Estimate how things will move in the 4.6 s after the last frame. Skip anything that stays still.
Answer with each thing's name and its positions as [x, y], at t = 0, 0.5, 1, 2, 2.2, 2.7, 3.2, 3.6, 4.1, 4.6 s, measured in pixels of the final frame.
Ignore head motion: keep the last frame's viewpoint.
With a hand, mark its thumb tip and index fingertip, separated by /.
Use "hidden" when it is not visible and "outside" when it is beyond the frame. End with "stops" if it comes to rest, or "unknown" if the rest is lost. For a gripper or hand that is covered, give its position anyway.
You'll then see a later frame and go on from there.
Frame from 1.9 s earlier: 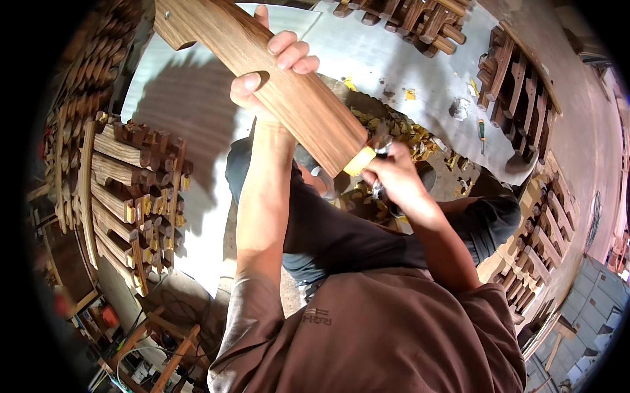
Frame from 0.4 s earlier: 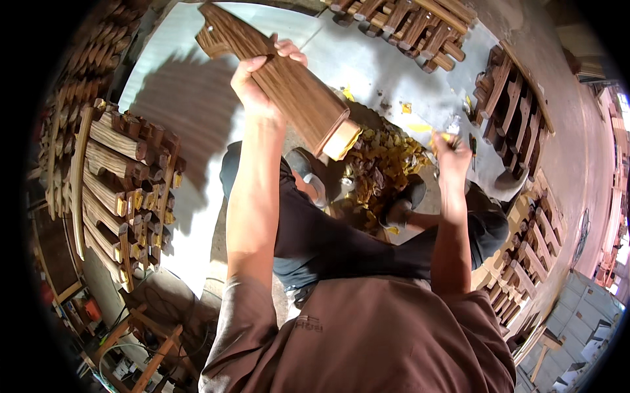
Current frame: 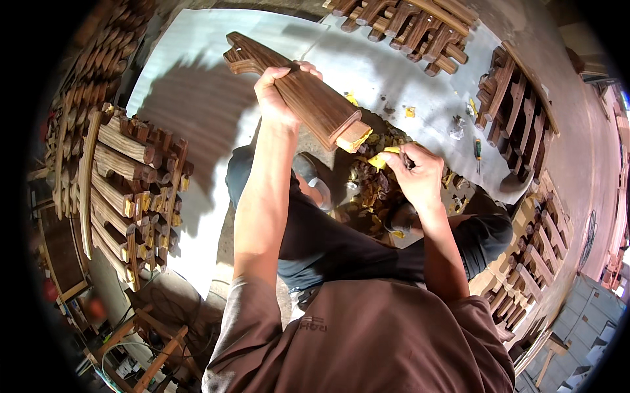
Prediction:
curved wooden furniture piece: [295, 90] [294, 97] [285, 94] [279, 86] [277, 73] [282, 43] [377, 85] [457, 117] [532, 210] [539, 295]
small metal hand tool: [408, 161] [393, 163] [412, 194] hidden hidden hidden [380, 176] [410, 192] [459, 221] [515, 258]
yellow tape strip: [380, 157] [381, 117] [379, 160] [401, 165] hidden hidden hidden hidden hidden hidden
left hand: [283, 67]/[297, 64] [291, 73]/[309, 72] [287, 73]/[302, 71] [304, 78]/[317, 79] [319, 81]/[324, 72] [307, 96]/[330, 58] [305, 90]/[329, 57] [350, 101]/[370, 66] [405, 157]/[419, 139] [410, 147]/[434, 145]
right hand: [390, 156]/[393, 147] [377, 146]/[379, 138] [386, 187]/[391, 186] [394, 166]/[397, 163] [396, 173]/[400, 176] [387, 187]/[391, 182] [379, 189]/[379, 190] [388, 158]/[391, 159] [518, 218]/[541, 208] [486, 255]/[502, 243]

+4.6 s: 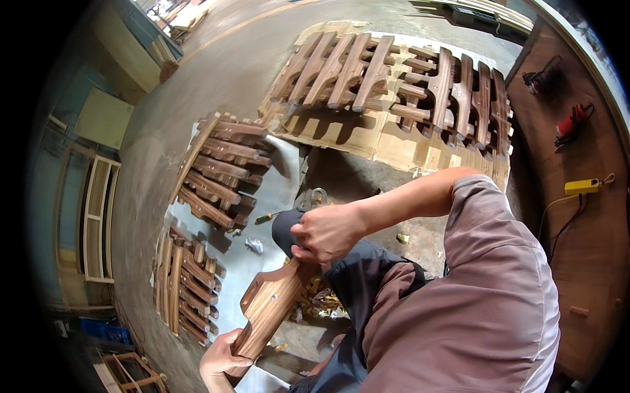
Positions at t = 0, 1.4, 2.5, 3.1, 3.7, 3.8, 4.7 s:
curved wooden furniture piece: [271, 305] [314, 86] hidden hidden [257, 226] stops
left hand: [254, 364]/[251, 338] [272, 371]/[267, 367] outside outside outside outside outside
right hand: [321, 253]/[302, 240] [371, 100]/[375, 91] [268, 275]/[271, 270] [296, 227]/[300, 223] [310, 239]/[308, 231] [309, 248]/[307, 240] [236, 379]/[210, 388]

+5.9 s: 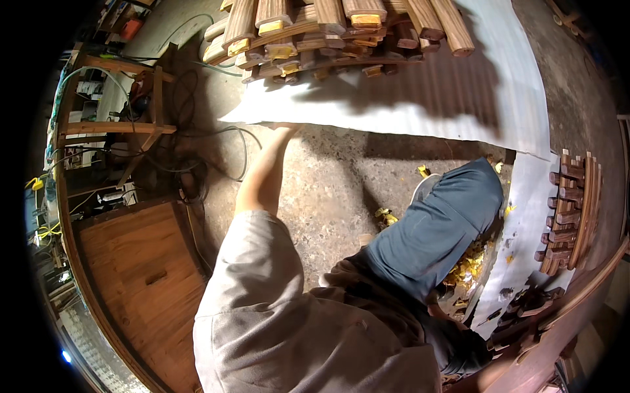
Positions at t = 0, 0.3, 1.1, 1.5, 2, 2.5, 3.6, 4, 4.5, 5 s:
curved wooden furniture piece: [561, 314] [555, 313] [535, 312] [534, 319] [507, 322] [534, 307] [577, 289] [564, 299] [547, 306] [549, 297]
small metal hand tool: hidden hidden hidden hidden hidden hidden [508, 319] [528, 334] [542, 322] [545, 324]
crumpled white paper wad: hidden hidden hidden hidden hidden hidden hidden [564, 270] [559, 291] [553, 312]
left hand: [301, 111]/[295, 114] [307, 119]/[302, 121] [318, 122]/[314, 121] [341, 144]/[338, 142] [361, 158]/[360, 154] [354, 195]/[354, 189] [555, 279]/[556, 265] [569, 262]/[561, 263] [550, 294]/[547, 286] [526, 293]/[545, 269]
right hand: [531, 316]/[535, 316] [529, 311]/[532, 311] [511, 324]/[513, 321] [511, 325]/[513, 322] [504, 321]/[504, 318] [519, 300]/[518, 303] [513, 314]/[512, 307] [532, 317]/[539, 317] [544, 314]/[553, 311] [547, 322]/[550, 322]

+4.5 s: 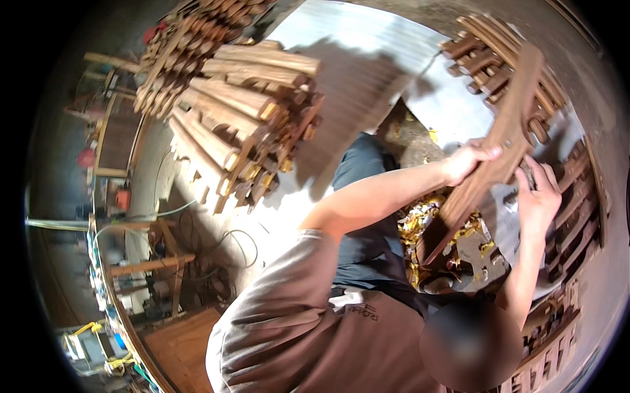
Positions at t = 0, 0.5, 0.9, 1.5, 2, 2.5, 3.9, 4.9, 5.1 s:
curved wooden furniture piece: [492, 157] [495, 151] [445, 119] [445, 133] [443, 131] [442, 127] [431, 110] [475, 98] [491, 117]
small metal hand tool: [530, 177] [533, 174] [494, 247] [471, 238] [468, 221] [474, 213] [482, 227] [487, 241] [496, 246]
yellow tape strip: hidden hidden [457, 224] [455, 209] [454, 198] [452, 203] hidden hidden hidden
crumpled white paper wad: [510, 132] [526, 155] hidden hidden hidden hidden hidden hidden hidden
left hand: [500, 145]/[506, 145] [488, 175]/[493, 136] [456, 95]/[454, 98] [451, 114]/[459, 117] [455, 118]/[461, 119] [451, 118]/[457, 117] [439, 99]/[450, 100] [445, 131]/[449, 91] [447, 139]/[457, 104]
right hand: [523, 168]/[527, 154] [534, 170]/[537, 166] [483, 235]/[485, 236] [461, 213]/[470, 206] [449, 205]/[464, 203] [472, 208]/[477, 207] [463, 215]/[474, 206] [474, 237]/[475, 246] [492, 235]/[487, 242]

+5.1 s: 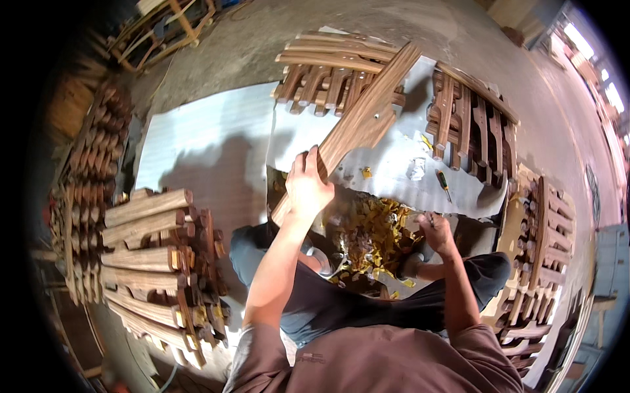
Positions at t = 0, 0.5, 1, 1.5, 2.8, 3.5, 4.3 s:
curved wooden furniture piece: [346, 133] [346, 132] [338, 149] [301, 145] [472, 118] [502, 232] [544, 305]
small metal hand tool: [430, 220] [424, 208] [415, 215] [378, 195] [518, 273] [513, 293] [528, 308]
left hand: [324, 179]/[312, 145] [362, 174]/[346, 154] [364, 181]/[341, 162] [331, 178]/[308, 160] [462, 163]/[453, 113] [497, 202]/[519, 207] [374, 199]/[379, 194]
right hand: [420, 216]/[420, 223] [414, 207]/[419, 200] [401, 213]/[404, 208] [381, 209]/[384, 211] [500, 259]/[509, 250] [480, 285]/[509, 265] [526, 304]/[520, 309]

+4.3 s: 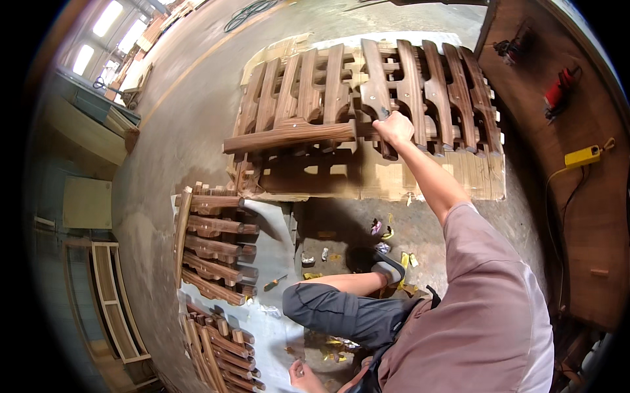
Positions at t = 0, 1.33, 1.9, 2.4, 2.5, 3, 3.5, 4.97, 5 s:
small metal hand tool: [386, 114] [278, 331] [305, 325] [313, 324] [309, 317] [292, 385] [265, 391] outside outside
left hand: [304, 364]/[299, 360] outside outside outside outside outside outside/[306, 392] outside outside
right hand: [380, 124]/[390, 125] [254, 338]/[256, 339] [292, 342]/[294, 340] [304, 336]/[305, 332] [303, 332]/[305, 329] [306, 392]/[299, 391] outside outside outside

